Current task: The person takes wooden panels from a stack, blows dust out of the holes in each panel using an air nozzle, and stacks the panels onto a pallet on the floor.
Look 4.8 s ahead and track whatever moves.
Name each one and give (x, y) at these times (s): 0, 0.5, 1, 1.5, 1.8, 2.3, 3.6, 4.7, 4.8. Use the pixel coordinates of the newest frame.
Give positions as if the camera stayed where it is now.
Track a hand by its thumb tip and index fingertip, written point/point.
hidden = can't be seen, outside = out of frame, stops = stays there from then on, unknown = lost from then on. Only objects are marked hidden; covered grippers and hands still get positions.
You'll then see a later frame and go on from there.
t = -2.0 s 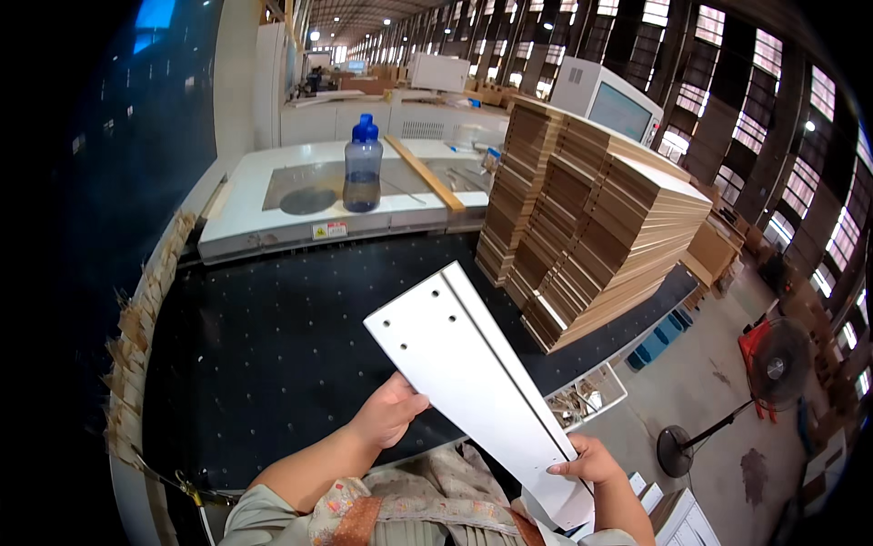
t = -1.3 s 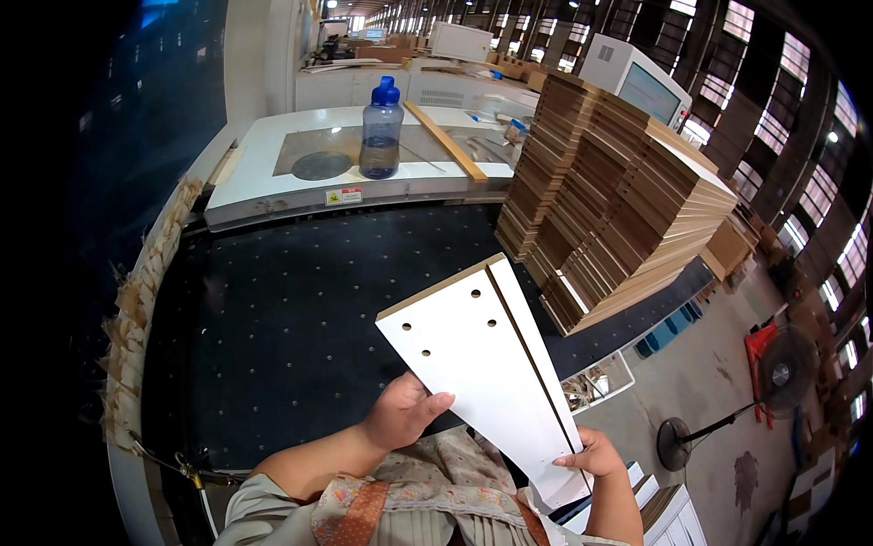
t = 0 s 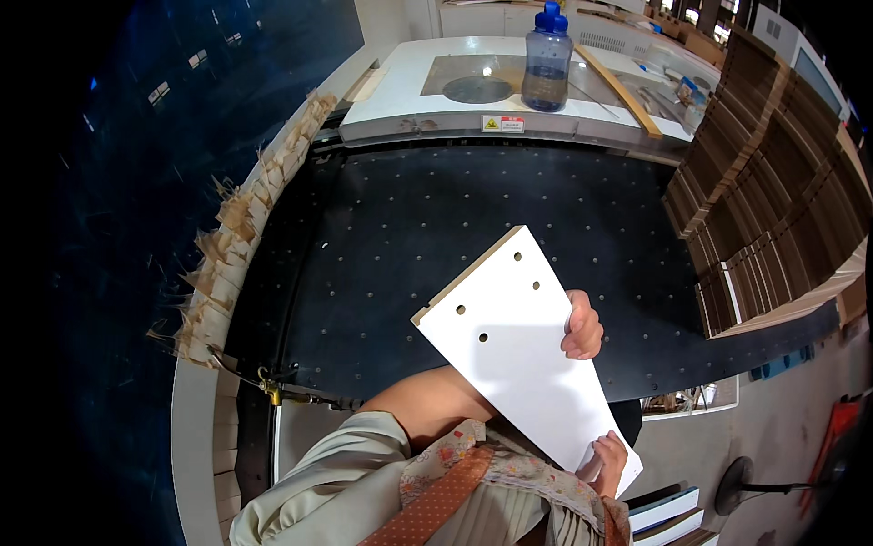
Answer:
white curved panel with drilled holes: (535, 371) (560, 361) (623, 379) (663, 388) (661, 390) (659, 389) (648, 354) (659, 377) (660, 380)
left hand: (542, 296)/(568, 331) (552, 298)/(588, 327) (618, 333)/(639, 341) (609, 316)/(648, 320) (607, 325)/(654, 318) (610, 332)/(658, 329) (588, 309)/(621, 300) (634, 325)/(667, 331) (642, 331)/(671, 339)
right hand: (561, 470)/(596, 443) (589, 458)/(609, 437) (616, 465)/(638, 438) (641, 470)/(655, 457) (647, 466)/(660, 452) (656, 463)/(667, 443) (659, 437)/(680, 414) (657, 477)/(660, 479) (653, 481)/(656, 483)

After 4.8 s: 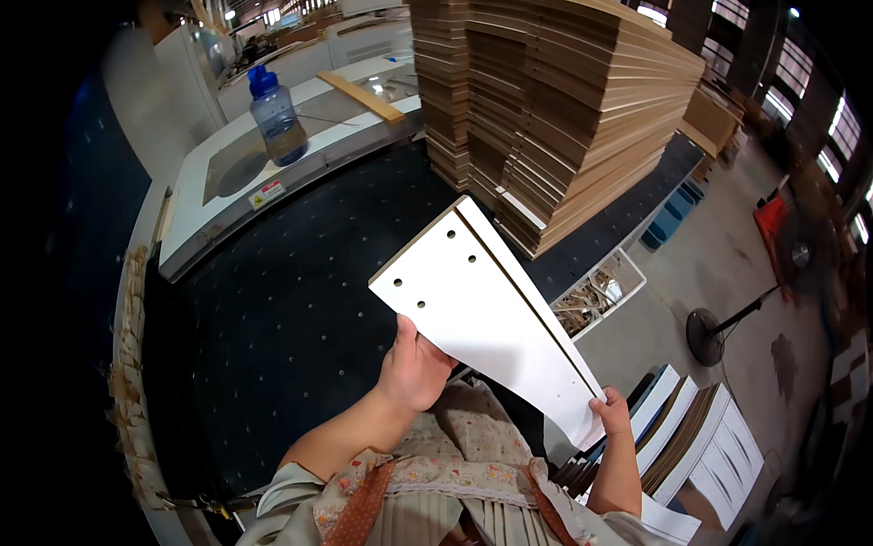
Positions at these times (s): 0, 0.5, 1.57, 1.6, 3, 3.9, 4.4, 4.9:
white curved panel with drilled holes: (502, 325) (495, 309) (404, 314) (402, 313) (685, 260) (679, 207) (674, 167) (674, 167)
left hand: (399, 309)/(453, 292) (398, 295)/(435, 272) (404, 317)/(411, 295) (402, 317)/(409, 295) (505, 340)/(522, 294) (499, 353)/(510, 310) (499, 351)/(513, 308) (509, 336)/(517, 309)
right hand: (589, 402)/(595, 400) (582, 394)/(584, 397) (642, 355)/(626, 339) (641, 356)/(625, 339) (674, 327)/(666, 343) (690, 250)/(697, 261) (582, 299)/(592, 294) (509, 285)/(522, 264)

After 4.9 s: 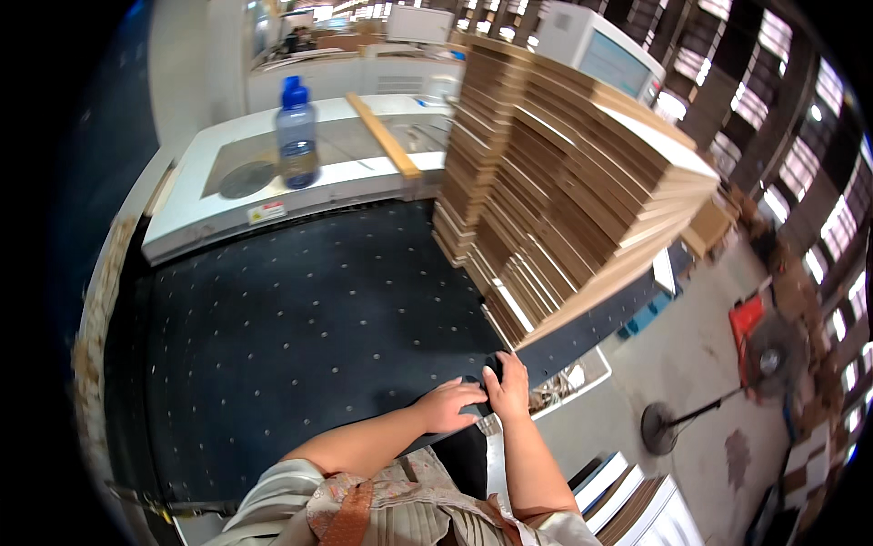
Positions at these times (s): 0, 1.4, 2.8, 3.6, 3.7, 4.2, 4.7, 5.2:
plain white grooved panel: (666, 141) (667, 151) (274, 386) (265, 389) (266, 387) (274, 376) stops
left hand: (474, 419)/(487, 395) (353, 463)/(363, 443) (153, 450)/(171, 418) (249, 367)/(266, 341) (248, 368)/(264, 343) (266, 358)/(285, 344) (268, 358)/(290, 346) (276, 356)/(293, 352)
right hand: (484, 372)/(500, 353) (640, 165)/(664, 173) (333, 378)/(319, 369) (317, 379)/(302, 369) (321, 376)/(305, 369) (327, 377)/(304, 371) (327, 370)/(305, 365) (333, 368)/(304, 367)

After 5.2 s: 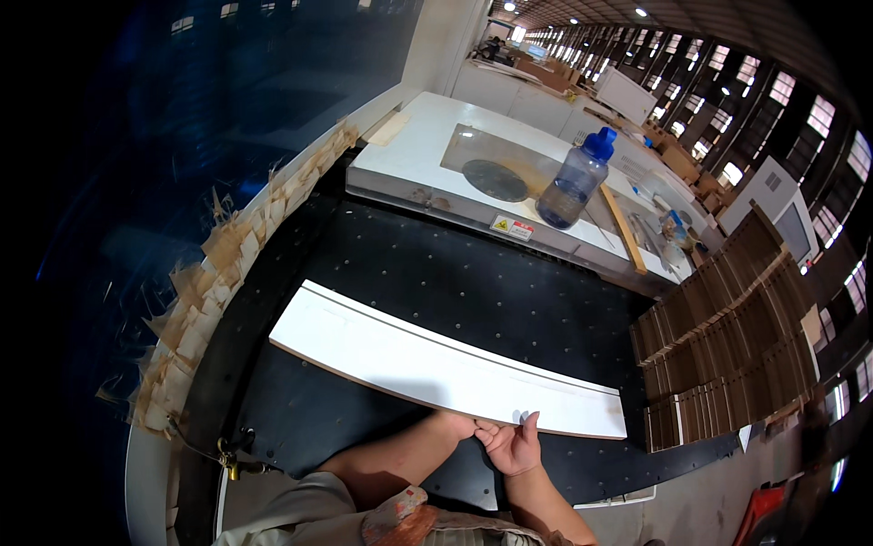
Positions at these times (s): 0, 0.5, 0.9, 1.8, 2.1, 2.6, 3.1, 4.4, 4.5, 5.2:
plain white grooved panel: (443, 373) (472, 362) (546, 301) (566, 313) (566, 312) (565, 312) (567, 313) (560, 300) (558, 299) (554, 286)
left hand: (473, 369)/(496, 376) (478, 376)/(497, 385) (478, 367)/(502, 374) (423, 337)/(431, 332) (325, 298)/(322, 279) (325, 303)/(323, 273) (323, 304)/(322, 276) (320, 285)/(314, 252) (310, 268)/(304, 240) (288, 215)/(269, 207)
right hand: (540, 412)/(499, 394) (536, 410)/(508, 395) (571, 354)/(549, 339) (573, 352)/(539, 339) (570, 353)/(541, 341) (569, 357)/(542, 343) (568, 356)/(539, 345) (575, 355)/(547, 353) (574, 356)/(550, 353) (583, 363)/(556, 354)

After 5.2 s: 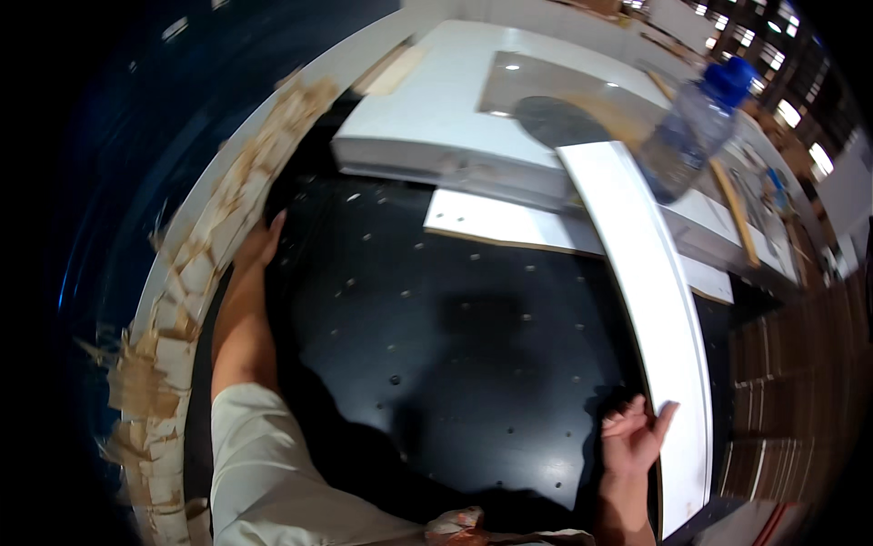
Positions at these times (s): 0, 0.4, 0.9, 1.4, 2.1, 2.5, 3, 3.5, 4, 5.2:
plain white grooved panel: (657, 307) (644, 327) (634, 335) (629, 331) (592, 335) (567, 338) (519, 285) (511, 254) (511, 254) (464, 215)
white curved panel with drilled holes: (573, 233) (573, 233) (568, 228) (565, 237) (487, 305) (500, 346) (530, 386) (537, 392) (549, 398) (549, 398)
thin wooden offcut strip: hidden (289, 281) (458, 463) stops
left hand: (279, 213)/(258, 206) (396, 322)/(368, 283) (515, 286)/(496, 238) (480, 263)/(449, 232) (473, 339)/(432, 298) (476, 368)/(443, 336) (517, 417)/(479, 369) (516, 419)/(485, 368) (533, 373)/(522, 321) (460, 243)/(431, 213)
right hand: (676, 403)/(646, 396) (659, 389)/(625, 379) (650, 387)/(615, 379) (648, 393)/(623, 387) (627, 392)/(601, 384) (613, 393)/(577, 392) (593, 318)/(575, 326) (567, 361)/(515, 369) outside/(461, 539) outside/(456, 531)

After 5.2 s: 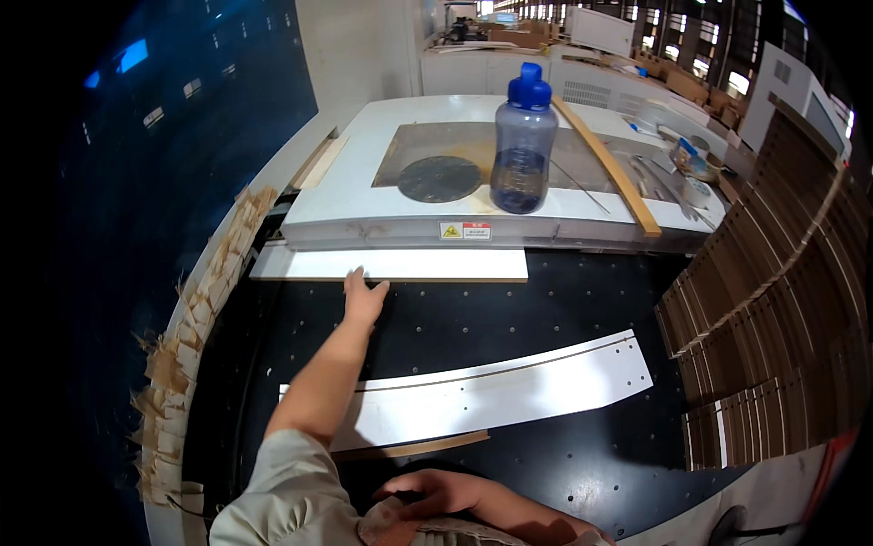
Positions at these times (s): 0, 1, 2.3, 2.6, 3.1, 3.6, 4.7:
plain white grooved panel: (387, 265) (388, 264) (370, 270) stops
white curved panel with drilled holes: (467, 399) (467, 399) (498, 389) (497, 399) (497, 399) (497, 399) (476, 416)
thin wooden offcut strip: (406, 449) (406, 449) (406, 449) (409, 472) (693, 495) (646, 503) hidden
left hand: (384, 286)/(362, 268) (393, 279)/(367, 268) (413, 440)/(418, 410) (413, 438)/(419, 413) (445, 477)/(447, 441) (453, 480)/(461, 454) (422, 453)/(420, 402)
right hand: (404, 517)/(377, 499) (398, 523)/(373, 509) (438, 431)/(438, 426) (456, 473)/(457, 471) (643, 543)/(647, 542) (621, 513)/(629, 509) (614, 531)/(620, 523)

